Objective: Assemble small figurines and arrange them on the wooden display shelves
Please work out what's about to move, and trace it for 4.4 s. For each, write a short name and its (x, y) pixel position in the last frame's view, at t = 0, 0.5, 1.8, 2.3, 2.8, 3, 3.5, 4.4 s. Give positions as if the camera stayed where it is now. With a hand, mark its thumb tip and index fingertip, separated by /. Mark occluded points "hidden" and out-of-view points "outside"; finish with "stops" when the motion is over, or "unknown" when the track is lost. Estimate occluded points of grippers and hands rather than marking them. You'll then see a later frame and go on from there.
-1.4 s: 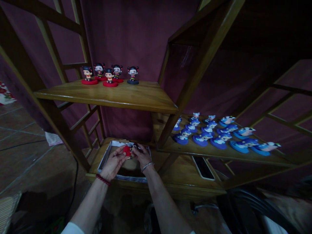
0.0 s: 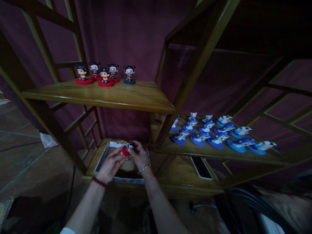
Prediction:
black-haired girl figurine with red base: (128, 150) (128, 149) (125, 172) (130, 193) (115, 177) (110, 184) (99, 199) (99, 174)
left hand: (124, 154)/(125, 147) (124, 154)/(125, 147) (121, 179)/(121, 172) (115, 218)/(119, 181) (107, 207)/(102, 169) (99, 213)/(96, 171) unknown
right hand: (129, 150)/(132, 143) (129, 150)/(131, 144) (127, 176)/(125, 159) (128, 201)/(127, 176) (113, 182)/(119, 162) (108, 186)/(114, 165) (104, 208)/(97, 185) (103, 194)/(101, 149)

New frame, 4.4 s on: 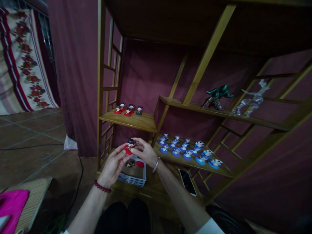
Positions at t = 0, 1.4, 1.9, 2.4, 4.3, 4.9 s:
black-haired girl figurine with red base: (130, 146) (136, 132) (141, 121) hidden (142, 118) (142, 118)
left hand: (127, 151)/(128, 144) (133, 137)/(131, 133) (136, 134)/(137, 129) (138, 127)/(140, 123) (140, 125)/(141, 121) (142, 123)/(139, 122)
right hand: (131, 150)/(130, 140) (134, 140)/(136, 131) (138, 126)/(140, 119) unknown

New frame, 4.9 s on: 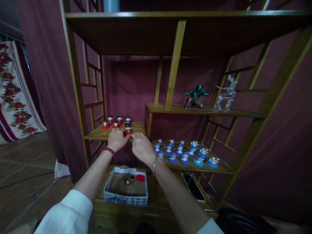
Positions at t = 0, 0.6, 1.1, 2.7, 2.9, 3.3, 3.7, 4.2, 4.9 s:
black-haired girl figurine with red base: (128, 129) (129, 128) (134, 124) (139, 122) stops
left hand: (130, 135)/(127, 134) (132, 134)/(128, 134) (139, 128)/(132, 128) (139, 126)/(138, 127) (131, 131)/(136, 132) (130, 133)/(133, 134) (129, 133)/(131, 135) stops
right hand: (135, 141)/(130, 137) (136, 141)/(132, 136) (136, 141)/(133, 136) (137, 141)/(133, 137) (137, 141)/(133, 137) (135, 136)/(133, 134) (134, 133)/(136, 128) (133, 129)/(136, 129) (132, 128)/(136, 129)

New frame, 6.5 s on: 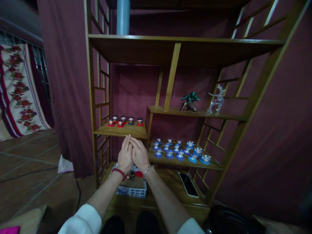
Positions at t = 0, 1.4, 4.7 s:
left hand: (133, 150)/(134, 140) (129, 189)/(130, 190) (124, 176)/(123, 171)
right hand: (134, 147)/(128, 139) (134, 188)/(132, 189) (131, 177)/(127, 176)

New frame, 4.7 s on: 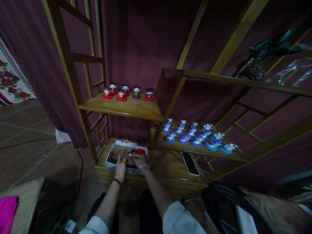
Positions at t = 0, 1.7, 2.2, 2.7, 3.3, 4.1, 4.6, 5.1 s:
boy figurine with black hat: (130, 155) (125, 152) (126, 153) (126, 151) (124, 152) (126, 153) stops
round red figurine base: (140, 151) (140, 151) hidden hidden (133, 154) (129, 157) stops

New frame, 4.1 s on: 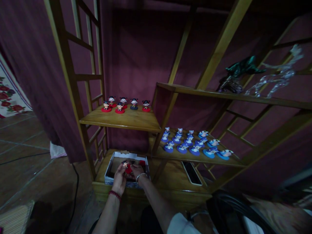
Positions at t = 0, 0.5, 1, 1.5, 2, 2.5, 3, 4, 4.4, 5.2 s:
boy figurine with black hat: (125, 165) (125, 165) (127, 166) (131, 161) (131, 162) (132, 163) (129, 166) (130, 173) (131, 173) (134, 173)
round red figurine base: (129, 169) (127, 171) (127, 169) (128, 167) (126, 166) (129, 171) (125, 183) (126, 201) (129, 199) (133, 198)
left hand: (126, 167)/(125, 163) (127, 168)/(125, 165) (129, 168)/(127, 165) (127, 171)/(125, 163) (127, 169)/(126, 162) (127, 170)/(127, 165) (122, 174)/(123, 169) (121, 180)/(125, 176) (122, 179)/(126, 175) (123, 179)/(129, 175)
right hand: (129, 164)/(128, 166) (128, 165)/(127, 164) (127, 166)/(126, 166) (131, 159)/(131, 158) (131, 160)/(131, 159) (132, 162)/(132, 160) (127, 168)/(128, 160) (128, 180)/(128, 167) (129, 180)/(128, 167) (133, 181)/(132, 167)

